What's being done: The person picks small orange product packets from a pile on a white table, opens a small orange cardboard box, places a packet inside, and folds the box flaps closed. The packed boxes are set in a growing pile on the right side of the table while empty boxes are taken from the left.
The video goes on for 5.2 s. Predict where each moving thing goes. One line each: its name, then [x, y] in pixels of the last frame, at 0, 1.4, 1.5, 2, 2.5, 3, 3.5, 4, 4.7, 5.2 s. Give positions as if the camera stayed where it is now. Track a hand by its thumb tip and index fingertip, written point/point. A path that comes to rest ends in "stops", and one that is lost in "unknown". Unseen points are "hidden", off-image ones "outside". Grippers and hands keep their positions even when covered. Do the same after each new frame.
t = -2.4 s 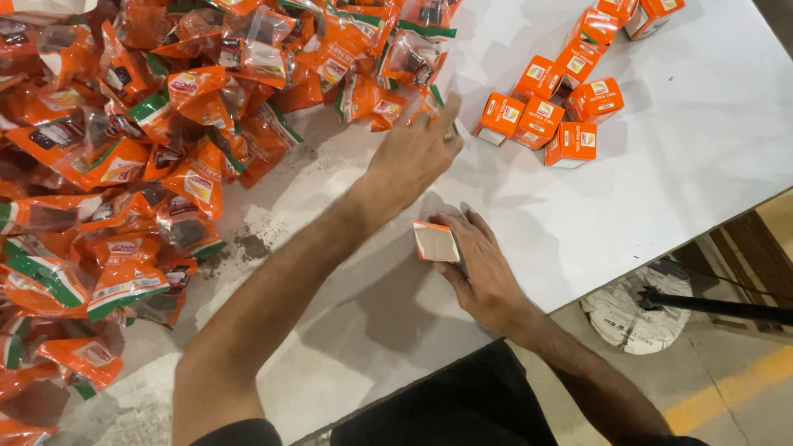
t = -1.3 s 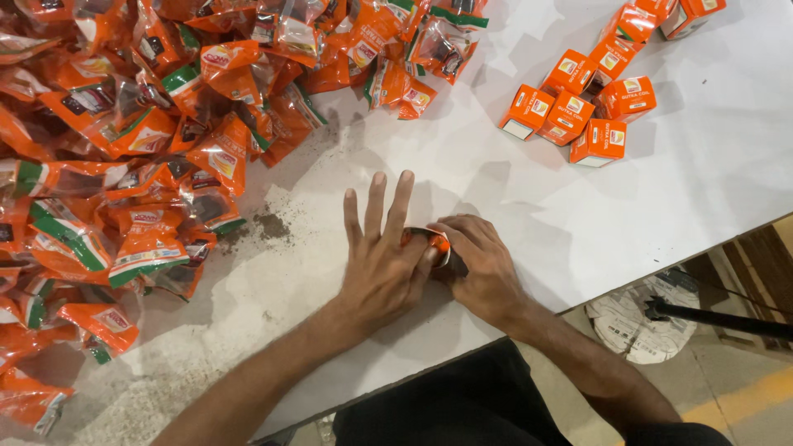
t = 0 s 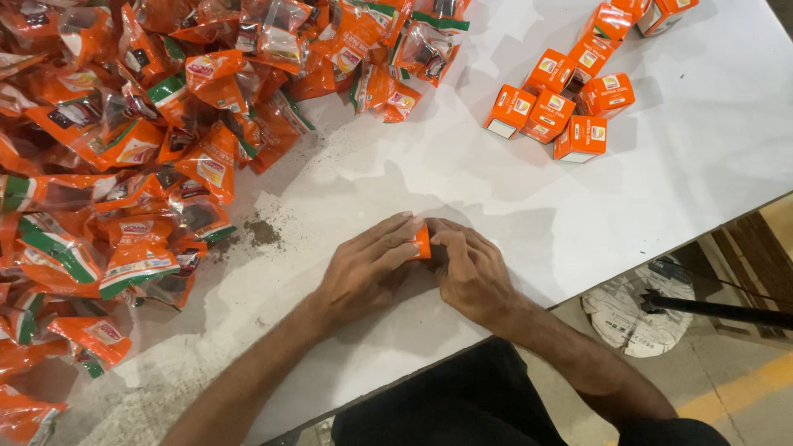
small orange cardboard box: [421, 240] [537, 18] stops
small orange cardboard box: hidden hidden outside [400, 233] [414, 247] [406, 258] [383, 243] [386, 245] [408, 246] [482, 109]
orange plastic product packet: hidden hidden hidden [213, 137] [377, 276] [398, 255] [375, 243] hidden hidden hidden
left hand: [409, 270]/[415, 246] [57, 3]/outside outside [253, 162]/[224, 113] [369, 306]/[365, 306] [378, 262]/[385, 248] [386, 240]/[377, 225] [385, 247]/[382, 234] [391, 278]/[392, 268] [110, 156]/[75, 143]
right hand: [445, 258]/[439, 238] [421, 201]/[421, 151] [407, 209]/[406, 157] [389, 261]/[385, 213] [411, 271]/[394, 231] [398, 276]/[402, 230] [403, 269]/[392, 232] [423, 270]/[411, 259] [416, 267]/[414, 237] [434, 208]/[451, 151]

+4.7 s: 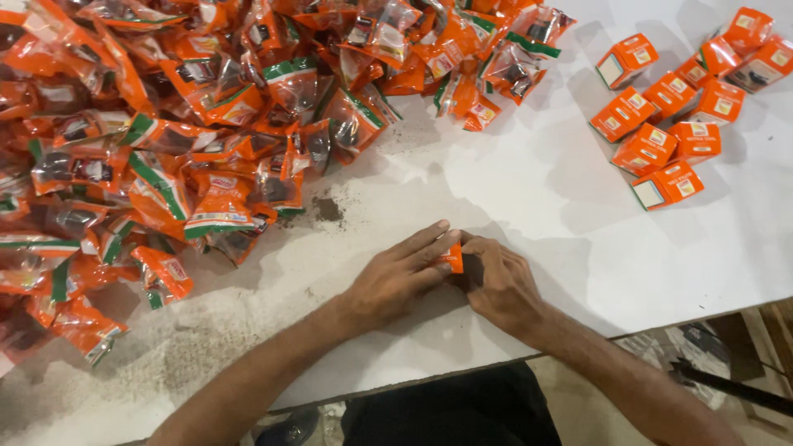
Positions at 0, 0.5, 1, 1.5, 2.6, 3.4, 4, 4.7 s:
small orange cardboard box: [451, 256] [552, 139] [583, 65] stops
small orange cardboard box: hidden hidden hidden hidden [456, 248] [439, 240] [455, 246] [454, 249]
orange plastic product packet: hidden hidden hidden hidden [454, 247] [438, 235] hidden hidden
left hand: [437, 282]/[441, 272] [222, 117]/[200, 100] unknown
right hand: [460, 277]/[468, 247] [491, 223]/[526, 171] [453, 236]/[473, 185] [454, 247]/[480, 187] [462, 270]/[459, 228] [468, 268]/[461, 227] [478, 268]/[470, 244] [462, 270]/[467, 232]

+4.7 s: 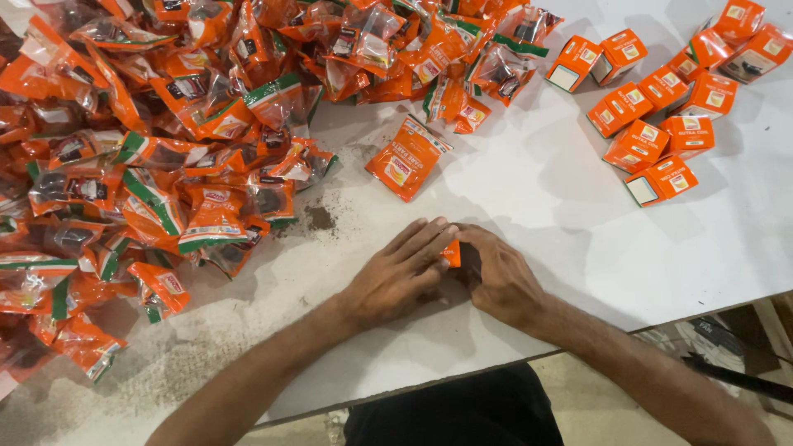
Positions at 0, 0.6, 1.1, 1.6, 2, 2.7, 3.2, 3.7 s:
small orange cardboard box: [450, 253] [582, 98] stops
small orange cardboard box: hidden hidden [448, 140] [459, 230] [470, 232] [459, 229] [453, 221] [459, 229]
orange plastic product packet: [408, 157] [408, 157] [414, 152] [420, 146] [464, 242] [455, 223] [451, 221] hidden
right hand: [458, 273]/[459, 235] [461, 237]/[471, 195] [469, 233]/[488, 202] [456, 256]/[463, 206] [471, 257]/[475, 212] [468, 254]/[474, 208] [471, 248]/[468, 210] [477, 249]/[472, 224]

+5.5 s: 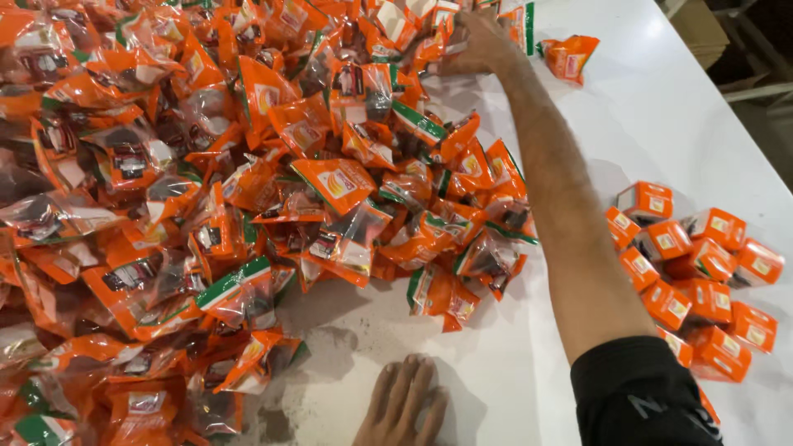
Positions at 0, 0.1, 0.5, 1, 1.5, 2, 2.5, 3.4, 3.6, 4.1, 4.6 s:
small orange cardboard box: hidden hidden hidden hidden hidden hidden [218, 61] outside outside outside outside
small orange cardboard box: hidden hidden hidden hidden hidden hidden [259, 129] [274, 293] stops
small orange cardboard box: [446, 31] [437, 43] [287, 34] [176, 168] stops
orange plastic product packet: [444, 297] [444, 297] [444, 297] [444, 297] [444, 297] [444, 297] [444, 297] [444, 297] [444, 297] [442, 279] outside
left hand: [436, 418]/[437, 385] [437, 422]/[436, 389] outside/[441, 394] [448, 399]/[446, 391] [454, 390]/[451, 384] [451, 402]/[449, 391] outside/[444, 395] outside/[374, 416] outside/[402, 425] [454, 327]/[454, 274] outside/[382, 440]
right hand: [423, 75]/[445, 9] [419, 85]/[436, 28] [302, 65]/[310, 46] [367, 55]/outside [383, 46]/[409, 34] [384, 50]/[401, 27] [210, 83]/[220, 33] outside outside outside outside

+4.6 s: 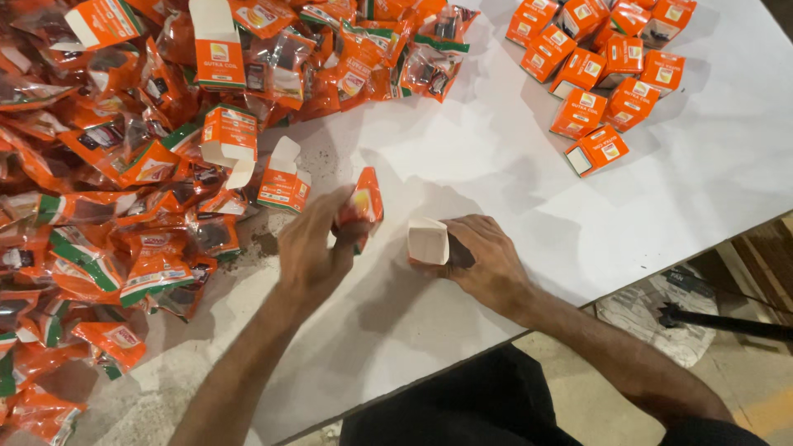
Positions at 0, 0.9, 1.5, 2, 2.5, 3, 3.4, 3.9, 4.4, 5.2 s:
small orange cardboard box: [429, 244] [412, 251] [408, 247] [418, 250] [406, 245] [409, 244] [416, 250] [417, 258] [416, 256] [413, 267]
orange plastic product packet: [361, 208] [406, 250] [401, 247] [411, 245] [396, 245] hidden hidden hidden hidden hidden
left hand: [360, 220]/[348, 193] [406, 243]/[404, 233] [403, 267]/[410, 231] [416, 249]/[403, 230] [398, 250]/[396, 230] [397, 239]/[397, 226] [407, 271]/[403, 253] [401, 273]/[394, 270] [398, 277]/[394, 266] [402, 291]/[411, 271]
right hand: [428, 271]/[438, 225] [438, 279]/[438, 224] [432, 268]/[417, 231] [437, 266]/[436, 233] [426, 274]/[407, 236] [433, 266]/[413, 248] [428, 265]/[430, 243] [428, 267]/[422, 237] [428, 272]/[413, 226] [430, 275]/[412, 228]

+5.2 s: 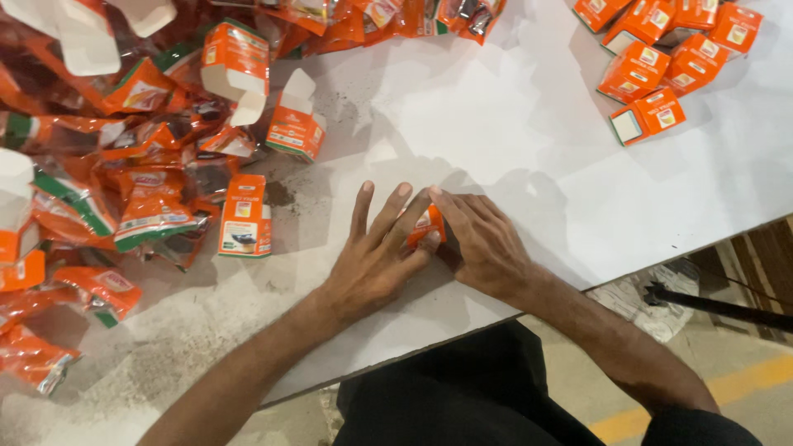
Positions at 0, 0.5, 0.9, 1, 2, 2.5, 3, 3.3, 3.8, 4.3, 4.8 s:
small orange cardboard box: [426, 229] [597, 45] stops
small orange cardboard box: [245, 219] [340, 250] [406, 239] [409, 236] [410, 226] [409, 231] [406, 232] [412, 236] [420, 242] [418, 249] [573, 79]
small orange cardboard box: [295, 125] [295, 125] [295, 125] [295, 125] [295, 125] [295, 125] [295, 125] [295, 125] [295, 125] [295, 125] [364, 147]
orange plastic product packet: [227, 144] [227, 144] [231, 114] [241, 129] [407, 229] [405, 222] [402, 223] hidden hidden hidden hidden
left hand: [418, 253]/[431, 233] [349, 250]/[338, 218] [257, 156]/[252, 109] [267, 158]/[264, 123] [409, 250]/[417, 233] [412, 228]/[400, 219] [404, 228]/[407, 221] [397, 244]/[405, 212] [407, 270]/[411, 247] [402, 274]/[394, 269] [388, 182]/[374, 114]
right hand: [446, 238]/[435, 187] [399, 296]/[401, 202] [404, 261]/[405, 200] [416, 263]/[409, 205] [427, 258]/[425, 215] [423, 265]/[429, 207] [431, 252]/[416, 223] [432, 255]/[433, 243] [433, 258]/[434, 233] [430, 263]/[425, 218] [431, 242]/[473, 163]

